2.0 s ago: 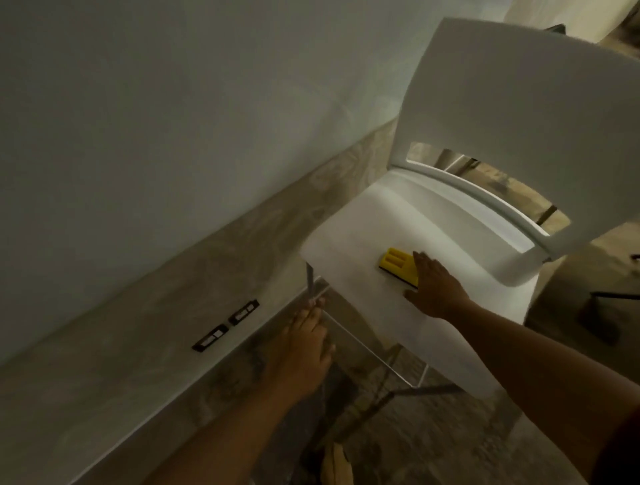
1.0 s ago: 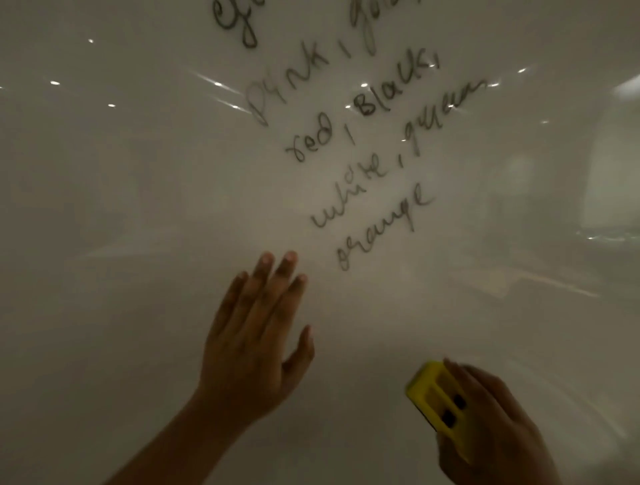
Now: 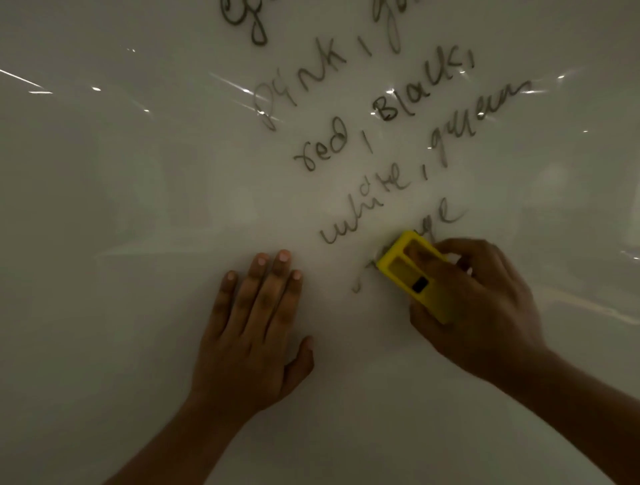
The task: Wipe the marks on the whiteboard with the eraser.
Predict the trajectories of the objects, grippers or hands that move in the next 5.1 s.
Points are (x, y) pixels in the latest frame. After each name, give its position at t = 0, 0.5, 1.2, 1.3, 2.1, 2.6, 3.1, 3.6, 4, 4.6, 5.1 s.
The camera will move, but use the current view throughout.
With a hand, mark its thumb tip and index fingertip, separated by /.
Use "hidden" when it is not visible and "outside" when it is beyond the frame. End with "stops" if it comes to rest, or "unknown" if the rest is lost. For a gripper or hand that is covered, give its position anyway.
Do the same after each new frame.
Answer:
yellow whiteboard eraser: (430, 281) (514, 207) (379, 347) (388, 366) (380, 246) (438, 217) (502, 168) (463, 271) (427, 121) (480, 125) (492, 84)
left hand: (301, 325)/(287, 267) (300, 330)/(287, 269) (260, 237)/(237, 175) (259, 236)/(237, 176) (257, 238)/(235, 178) (256, 240)/(239, 179) (256, 243)/(242, 182) (252, 242)/(236, 184) (254, 243)/(239, 186) (254, 246)/(240, 189) (257, 248)/(243, 191)
right hand: (415, 295)/(416, 248) (481, 226)/(498, 174) (370, 365)/(370, 342) (390, 368)/(386, 343) (368, 278)/(364, 230) (429, 236)/(421, 182) (501, 159)/(511, 123) (460, 288)/(449, 254) (407, 143)/(421, 95) (447, 135)/(478, 114) (454, 87)/(493, 59)

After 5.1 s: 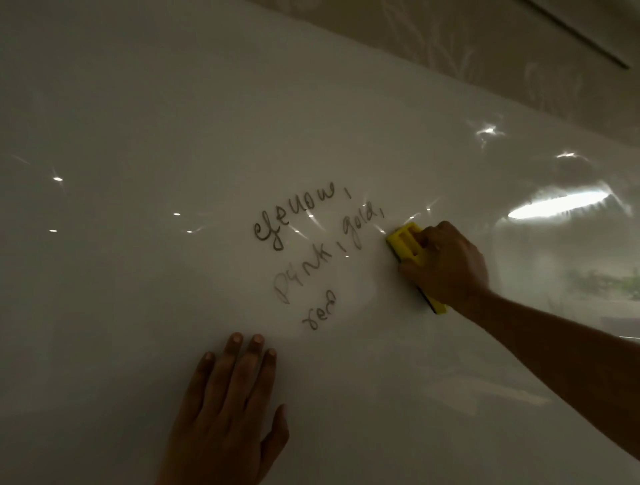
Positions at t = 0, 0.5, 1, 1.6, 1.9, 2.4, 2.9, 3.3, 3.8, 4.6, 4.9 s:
yellow whiteboard eraser: (419, 267) (353, 313) (326, 289) (326, 311) (333, 276) (291, 329) (354, 267) (377, 249) (339, 292) (282, 319) (401, 195)
left hand: (275, 400)/(262, 350) (260, 403)/(258, 348) (249, 403)/(232, 338) (248, 407)/(234, 339) (246, 407)/(234, 340) (246, 408)/(234, 341) (246, 409)/(232, 343) (252, 408)/(232, 346) (253, 409)/(232, 346) (247, 437)/(230, 367) (216, 451)/(229, 420)
right hand: (398, 268)/(415, 252) (338, 336)/(345, 301) (309, 311)/(318, 280) (324, 324)/(318, 287) (317, 295)/(327, 265) (297, 353)/(285, 311) (347, 291)/(345, 262) (364, 259)/(369, 233) (329, 312)/(330, 280) (284, 333)/(272, 293) (388, 187)/(406, 172)

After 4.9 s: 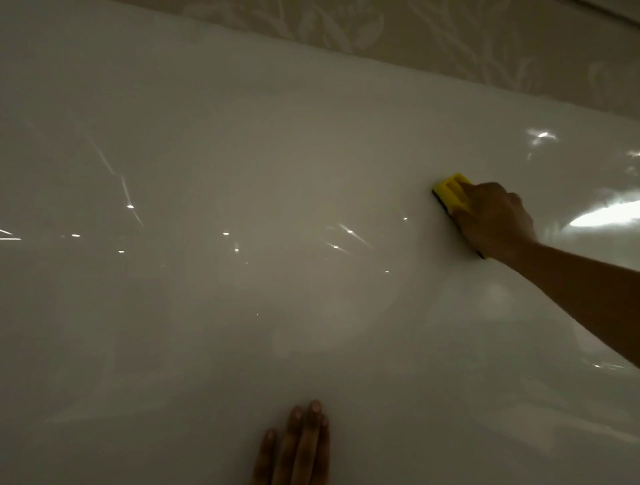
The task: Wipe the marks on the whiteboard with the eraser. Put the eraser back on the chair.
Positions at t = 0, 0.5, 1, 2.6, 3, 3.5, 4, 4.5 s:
yellow whiteboard eraser: (466, 211) (412, 436) (409, 251) (496, 233) (407, 452) outside outside hidden
left hand: (310, 457)/(315, 429) outside/(313, 420) outside/(308, 419) (320, 484)/(308, 413) outside/(310, 420) outside outside outside
right hand: (453, 203)/(469, 188) (417, 456)/(398, 433) (396, 255)/(394, 228) (430, 201)/(439, 191) (393, 463)/(385, 421) outside unknown

